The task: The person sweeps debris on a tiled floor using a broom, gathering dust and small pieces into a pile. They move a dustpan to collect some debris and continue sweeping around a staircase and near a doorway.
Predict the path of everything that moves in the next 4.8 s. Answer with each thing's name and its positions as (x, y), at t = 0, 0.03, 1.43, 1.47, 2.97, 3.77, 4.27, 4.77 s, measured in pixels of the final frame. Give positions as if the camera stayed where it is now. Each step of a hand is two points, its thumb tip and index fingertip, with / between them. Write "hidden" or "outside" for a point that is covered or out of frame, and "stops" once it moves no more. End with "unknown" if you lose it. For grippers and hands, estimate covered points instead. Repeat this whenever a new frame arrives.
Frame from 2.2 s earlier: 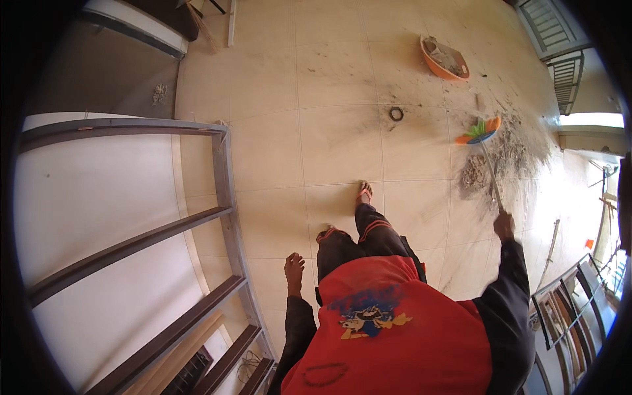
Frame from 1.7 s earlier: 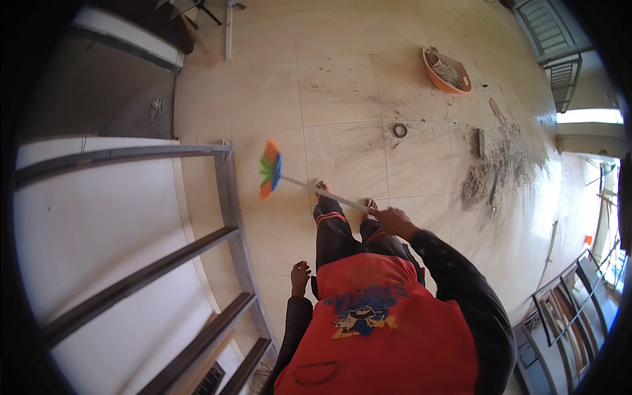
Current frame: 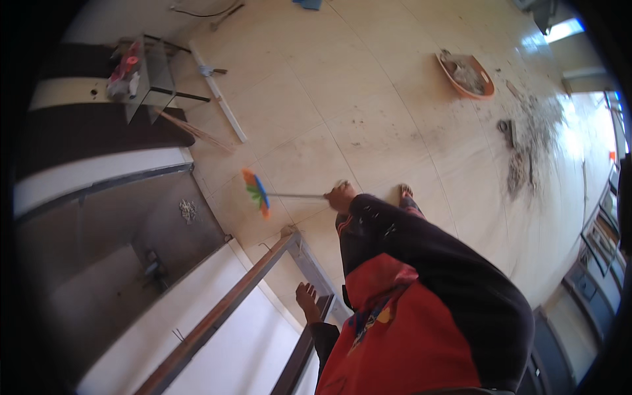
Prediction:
broom with orange and green bristles: (262, 193) (267, 188) (401, 117) (411, 118) (496, 164) (499, 219) (528, 187) (553, 208)
left hand: (306, 286)/(307, 283) (297, 288)/(298, 285) (342, 181)/(336, 179) (343, 185)/(337, 184) (458, 48)/(452, 48) (489, 56)/(484, 57) (496, 66)/(488, 64) (518, 108)/(513, 106)
right hand: (340, 202)/(334, 198) (340, 200)/(335, 195) (450, 170)/(442, 165) (465, 173)/(456, 167) (472, 157)/(466, 160) (466, 191)/(461, 195) (505, 162)/(501, 162) (524, 226)/(518, 230)

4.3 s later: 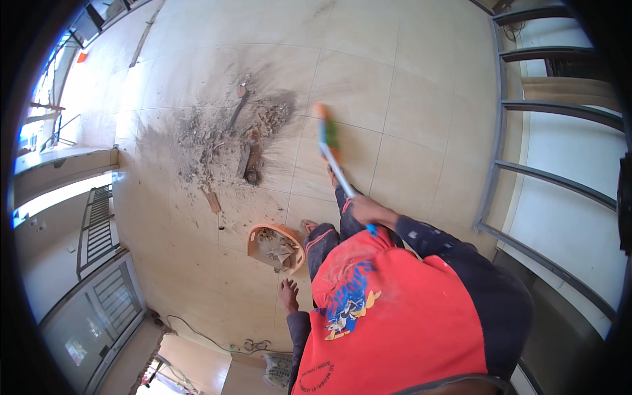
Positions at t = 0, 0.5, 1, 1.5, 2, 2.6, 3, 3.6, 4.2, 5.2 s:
broom with orange and green bristles: (324, 138) (301, 81) (321, 68) (245, 52) outside (270, 4) outside outside outside outside
left hand: (284, 279)/(286, 278) (281, 231)/(283, 231) (271, 189)/(274, 190) (272, 162)/(274, 165) (325, 95)/(325, 101) (339, 61)/(340, 68) (331, 49)/(335, 55) (345, 8)/(347, 15) (340, 38)/(343, 46) outside/(309, 3)
right hand: (361, 213)/(363, 213) (419, 171)/(417, 159) (367, 122)/(371, 124) (379, 74)/(373, 70) outside/(422, 0) (343, 8)/(345, 9) outside outside outside outside

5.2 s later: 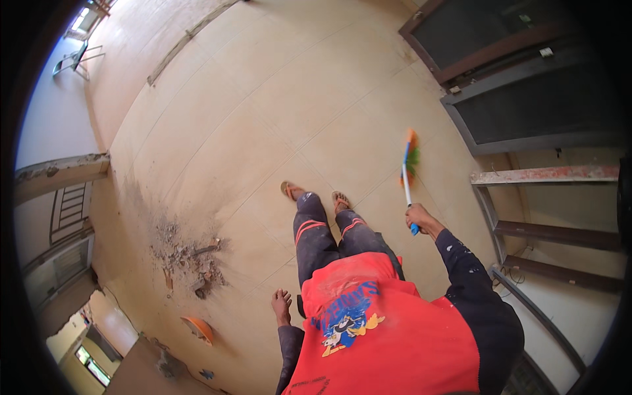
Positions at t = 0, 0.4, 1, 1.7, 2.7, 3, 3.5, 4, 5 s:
broom with orange and green bristles: (407, 158) (195, 169) (259, 67) (204, 132) (209, 239) (164, 269) (170, 186) (156, 255) (125, 210)
left hand: (280, 289)/(281, 288) (263, 259)/(266, 258) (267, 245)/(271, 245) (304, 233)/(308, 233) (336, 294)/(342, 289) (322, 291)/(327, 286) (273, 288)/(278, 285) (279, 282)/(284, 277) (241, 304)/(249, 299)
right hand: (408, 212)/(407, 213) (269, 189)/(269, 190) (375, 116)/(371, 107) (262, 134)/(268, 132) (243, 231)/(241, 227) (190, 250)/(193, 248) (215, 159)/(217, 157) (170, 235)/(167, 233) (133, 198)/(132, 199)

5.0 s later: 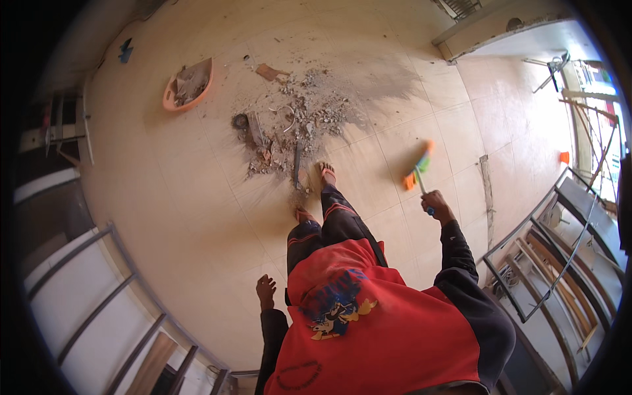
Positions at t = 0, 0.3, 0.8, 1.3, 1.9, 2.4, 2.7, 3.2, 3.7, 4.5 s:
broom with orange and green bristles: (418, 166) (357, 102) (444, 64) (338, 78) (238, 55) (137, 102) (88, 152) (82, 205) (104, 105) (74, 150)
left hand: (265, 275)/(266, 274) (267, 240)/(268, 240) (266, 274)/(266, 274) (273, 270)/(274, 271) (237, 258)/(242, 256) (186, 239)/(191, 238) (148, 228)/(153, 227) (132, 228)/(137, 227) (97, 214)/(100, 213) (80, 196)/(83, 196)
right hand: (423, 207)/(424, 208) (407, 169)/(405, 169) (443, 127)/(443, 126) (393, 162)/(393, 158) (308, 137)/(310, 144) (201, 147)/(202, 149) (131, 136)/(133, 134) (93, 166)/(94, 167) (104, 94)/(108, 91) (82, 126)/(83, 127)

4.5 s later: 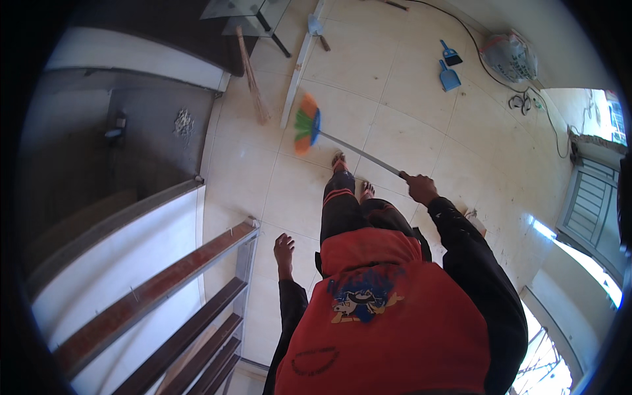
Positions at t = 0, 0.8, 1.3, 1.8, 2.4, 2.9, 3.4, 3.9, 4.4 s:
broom with orange and green bristles: (314, 127) (422, 98) (405, 77) (517, 150) (513, 117) (546, 173) (537, 115) (557, 176) (556, 151)
left hand: (286, 237)/(286, 234) (294, 165)/(293, 167) (340, 136)/(335, 138) (374, 108)/(368, 111) (442, 66)/(435, 68) (466, 100)/(457, 99) (498, 74)/(490, 74) (498, 87)/(491, 87) (541, 102)/(535, 100)
right hand: (418, 187)/(408, 175) (485, 213)/(480, 197) (456, 154)/(449, 144) (528, 223)/(525, 216) (524, 198)/(522, 188) (542, 245)/(542, 237) (541, 184)/(539, 177) (556, 234)/(554, 229) (552, 210)/(551, 204)

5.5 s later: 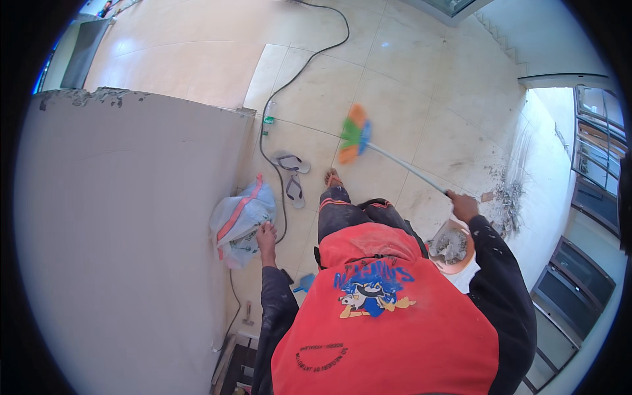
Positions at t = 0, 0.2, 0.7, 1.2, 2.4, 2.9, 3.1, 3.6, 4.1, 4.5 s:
broom with orange and green bristles: (363, 138) (437, 150) (342, 67) (415, 91) (307, 102) (327, 72) (323, 76) (461, 113) (406, 46) (414, 42)
left hand: (268, 222)/(270, 222) (290, 220)/(290, 221) (292, 182)/(291, 184) (311, 170)/(310, 173) (279, 188)/(282, 190) (275, 155)/(277, 158) (275, 147)/(275, 150) (330, 149)/(325, 150) (336, 97)/(330, 102) (324, 49)/(320, 54)
right hand: (456, 204)/(449, 194) (490, 213)/(487, 205) (443, 155)/(434, 142) (491, 168)/(484, 157) (432, 147)/(423, 139) (455, 164)/(449, 152) (423, 140)/(418, 133) (499, 191)/(497, 186) (479, 148)/(475, 138) (486, 122)/(481, 111)

